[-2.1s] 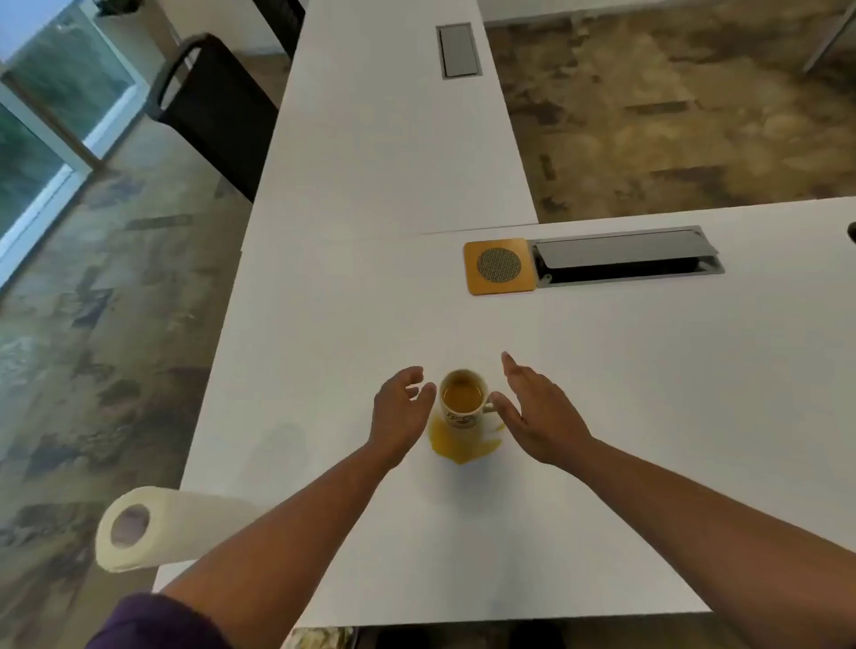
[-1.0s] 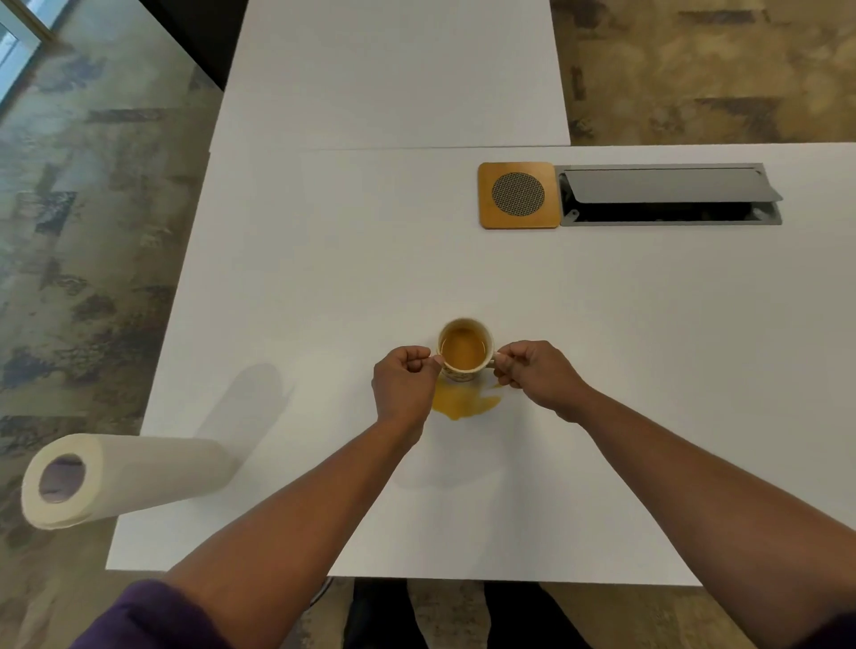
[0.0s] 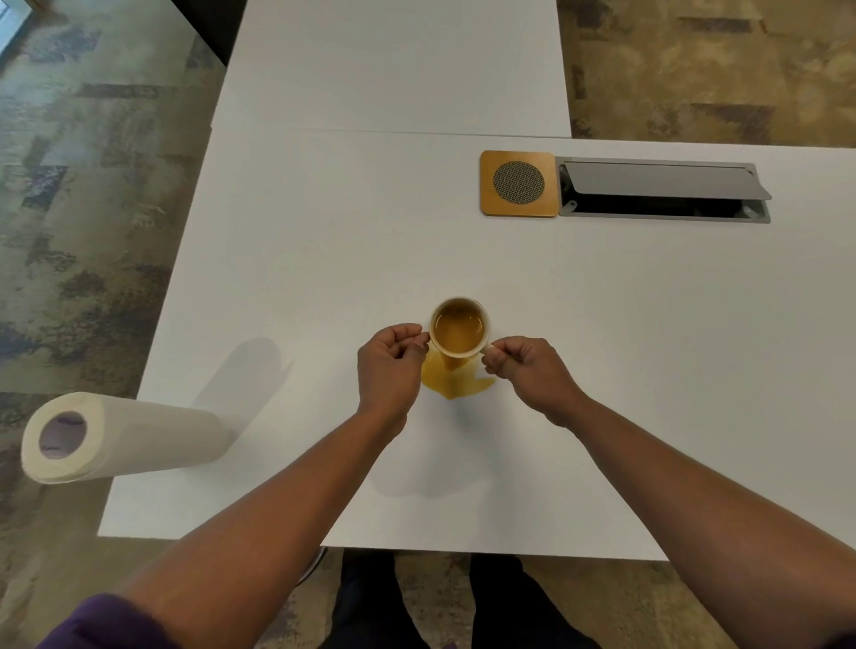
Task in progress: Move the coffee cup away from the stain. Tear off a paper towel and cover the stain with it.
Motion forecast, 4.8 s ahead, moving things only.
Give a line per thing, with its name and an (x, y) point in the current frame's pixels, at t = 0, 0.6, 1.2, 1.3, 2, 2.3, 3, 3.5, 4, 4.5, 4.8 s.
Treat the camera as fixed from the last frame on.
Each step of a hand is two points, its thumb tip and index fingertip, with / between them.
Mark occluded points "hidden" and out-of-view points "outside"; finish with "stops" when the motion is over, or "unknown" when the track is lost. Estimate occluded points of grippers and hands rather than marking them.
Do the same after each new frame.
cream coffee mug: (459, 329) (454, 331) (413, 319) (381, 308) (267, 251) stops
white paper towel roll: (120, 438) (120, 438) (120, 438) (120, 438) (120, 438) (120, 438) (120, 438) (120, 438) (142, 432) (148, 436) (149, 431)
left hand: (420, 344)/(419, 330) (416, 353)/(416, 330) (378, 350)/(370, 317) (358, 342)/(344, 309) (250, 284)/(229, 255) (252, 273)/(228, 251) (263, 298)/(236, 273) (196, 345)/(197, 314) (54, 419)/(62, 364) (79, 424)/(79, 397) (70, 428)/(80, 395)
right hand: (488, 351)/(483, 361) (483, 354)/(478, 367) (435, 341)/(430, 358) (409, 332)/(400, 342) (287, 276)/(276, 283) (285, 269)/(275, 278) (284, 297)/(295, 276) (233, 352)/(222, 344) (168, 447)/(147, 407) (149, 464)/(150, 452) (206, 427)/(202, 427)

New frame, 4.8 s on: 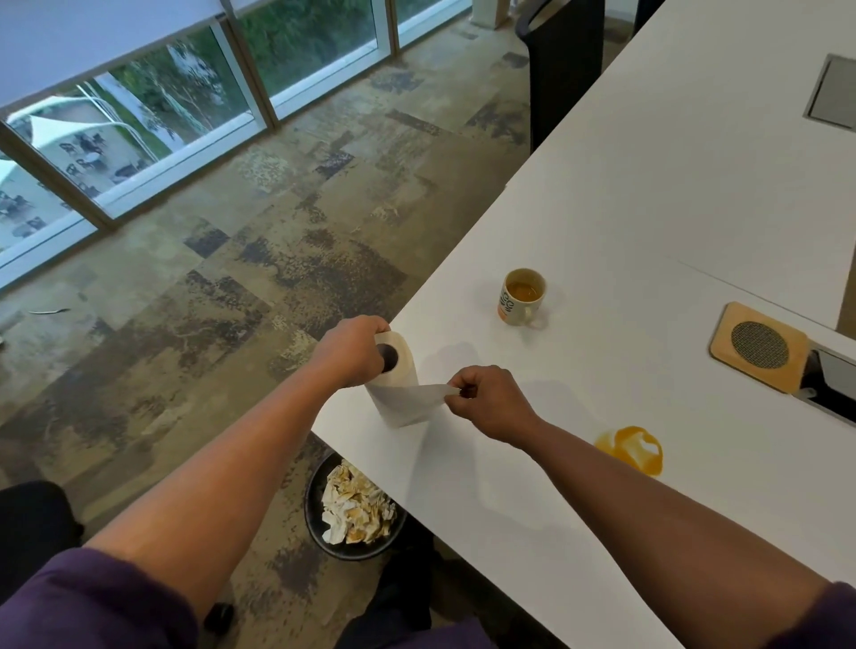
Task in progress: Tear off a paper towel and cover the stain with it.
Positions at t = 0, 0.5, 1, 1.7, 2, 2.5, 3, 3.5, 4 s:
white paper towel roll: (395, 377) (397, 367) (407, 367) (412, 369) (412, 370) (411, 371) (408, 368) (413, 370) (418, 372)
white paper towel sheet: (425, 399) (471, 380) (491, 377) (481, 388) (491, 384) (492, 384) (498, 388) (521, 380) (535, 377)
left hand: (378, 350)/(388, 332) (382, 341)/(389, 323) (419, 345)/(423, 318) (422, 366)/(426, 333) (422, 362)/(424, 337) (422, 361)/(424, 339) (401, 391)/(418, 335) (386, 385)/(432, 340) (393, 385)/(443, 331)
right hand: (453, 401)/(450, 399) (532, 368)/(537, 367) (557, 360)/(563, 363) (521, 370)/(526, 369) (530, 364)/(534, 360) (538, 353)/(533, 357) (553, 351)/(549, 353) (581, 347)/(577, 344) (611, 351)/(602, 350)

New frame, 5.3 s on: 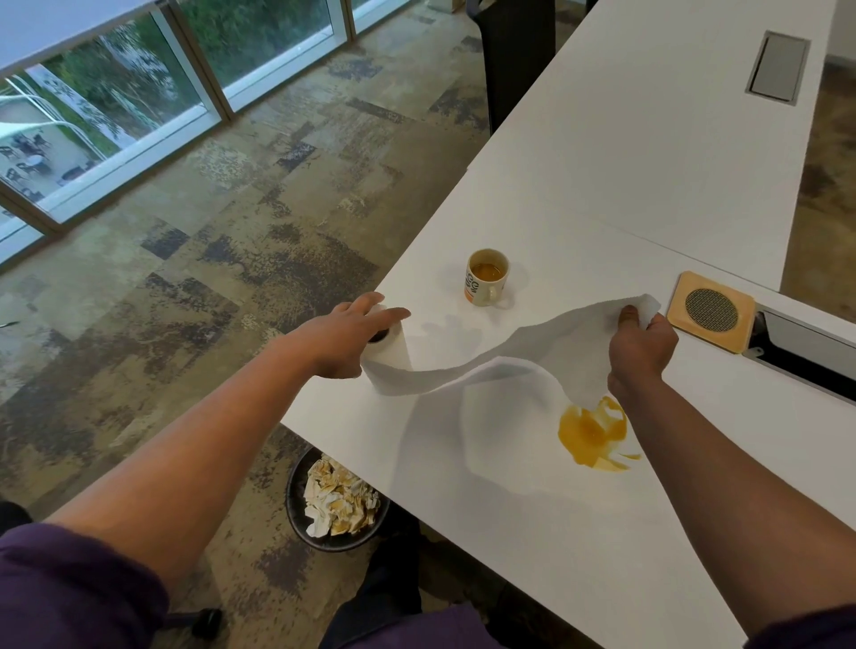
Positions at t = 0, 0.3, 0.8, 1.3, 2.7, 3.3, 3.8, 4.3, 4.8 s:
white paper towel sheet: (535, 345) (537, 338) (485, 342) (495, 345) (450, 364) (467, 366) (488, 363) (493, 373) (514, 353)
left hand: (349, 369)/(404, 316) (350, 362)/(400, 329) (357, 368)/(412, 327) (460, 363)/(438, 322) (406, 333)/(429, 320) (396, 335)/(404, 318) (396, 371)/(402, 319) (400, 354)/(404, 325) (381, 353)/(389, 324)
right hand: (631, 308)/(624, 311) (612, 309)/(607, 302) (568, 308)/(553, 302) (570, 309)/(556, 303) (468, 350)/(474, 329) (501, 354)/(507, 348) (527, 333)/(527, 326) (533, 325)/(529, 330) (563, 323)/(558, 327)

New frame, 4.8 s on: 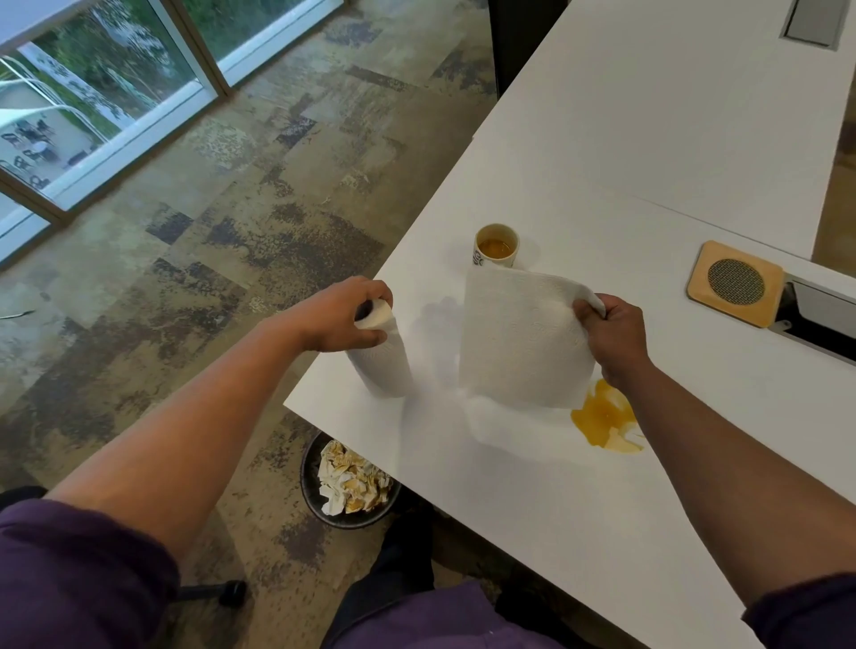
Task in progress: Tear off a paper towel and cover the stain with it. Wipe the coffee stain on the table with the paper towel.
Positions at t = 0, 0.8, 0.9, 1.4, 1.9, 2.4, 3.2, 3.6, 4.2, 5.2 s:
white paper towel roll: (381, 351) (380, 350) (381, 348) (363, 343) stops
white paper towel sheet: (524, 335) (541, 357) (544, 361) (614, 426) (674, 442) (724, 450) (684, 438) (692, 446) (636, 407) (600, 407)
left hand: (385, 338)/(393, 309) (394, 368)/(393, 291) (416, 361)/(403, 273) (597, 421)/(614, 346) (629, 423)/(641, 429) (666, 502)/(702, 475) (655, 412)/(639, 417) (632, 430)/(642, 435) (590, 418)/(594, 401) (590, 401)/(596, 370)
right hand: (577, 302)/(571, 306) (583, 311)/(577, 317) (589, 317)/(584, 325) (628, 374)/(632, 385) (728, 420)/(775, 410) (663, 431)/(721, 446) (623, 459)/(655, 428) (669, 439)/(698, 438) (609, 399)/(639, 384) (597, 407)/(611, 378)

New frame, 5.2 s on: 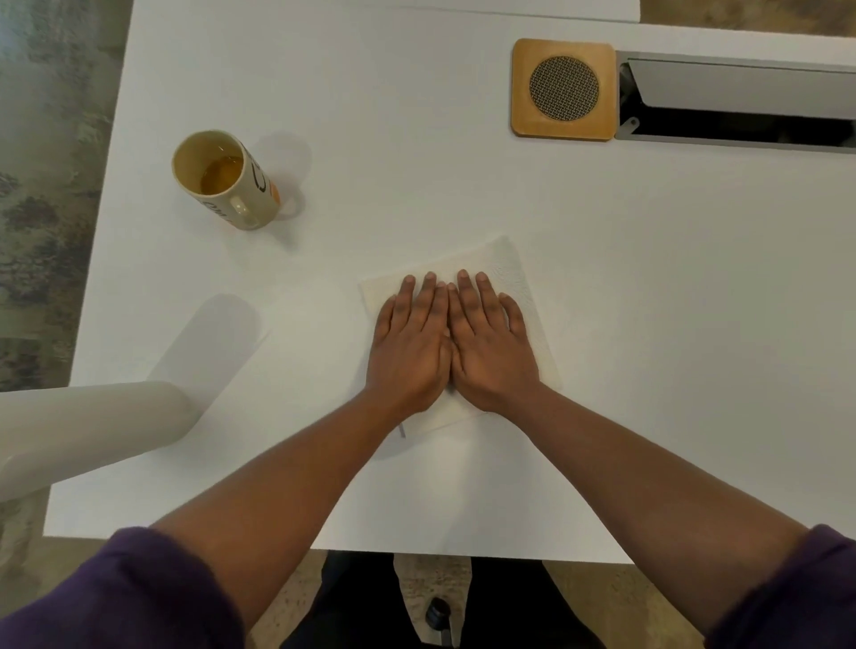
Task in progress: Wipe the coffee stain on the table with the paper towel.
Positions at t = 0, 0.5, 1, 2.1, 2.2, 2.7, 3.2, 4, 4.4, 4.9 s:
white paper towel sheet: (456, 332) (455, 333) (462, 335) (439, 350) (438, 359) (445, 392) (469, 359) (464, 357) (472, 365) (487, 340)
left hand: (441, 331)/(437, 286) (453, 335)/(446, 288) (455, 337)/(437, 285) (405, 296)/(416, 299) (394, 305)/(406, 307) (381, 364)/(380, 370) (416, 321)/(397, 332) (429, 361)/(414, 356) (422, 336)/(414, 338) (426, 311)/(424, 296)
right hand: (452, 333)/(457, 287) (461, 344)/(480, 291) (460, 394)/(521, 340) (480, 394)/(471, 376) (481, 392)/(466, 375) (514, 366)/(495, 356) (516, 319)/(525, 305) (478, 382)/(484, 300) (491, 366)/(493, 357) (532, 310)/(514, 298)

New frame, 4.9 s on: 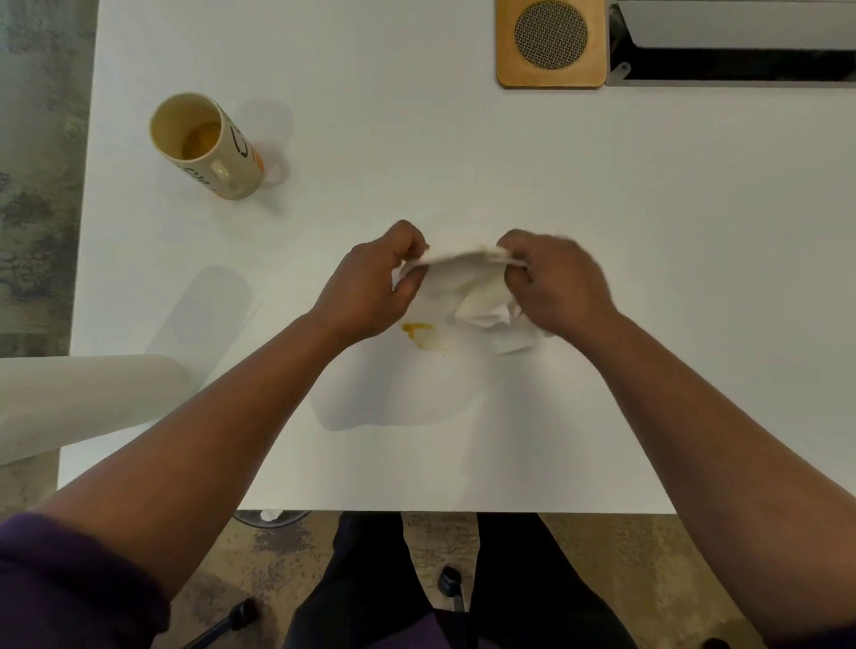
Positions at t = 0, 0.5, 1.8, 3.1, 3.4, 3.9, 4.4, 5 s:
white paper towel sheet: (477, 294) (470, 194) (464, 292) (408, 258) (417, 317) (468, 317) (483, 317) (478, 280)
left hand: (415, 267)/(411, 252) (341, 247)/(348, 235) stops
right hand: (522, 262)/(504, 251) (504, 230)/(489, 206) (431, 350)/(453, 305) (425, 308)/(394, 292) (448, 347)/(429, 356) (491, 336)/(460, 333) (437, 352)/(487, 326) (502, 291)/(494, 271)

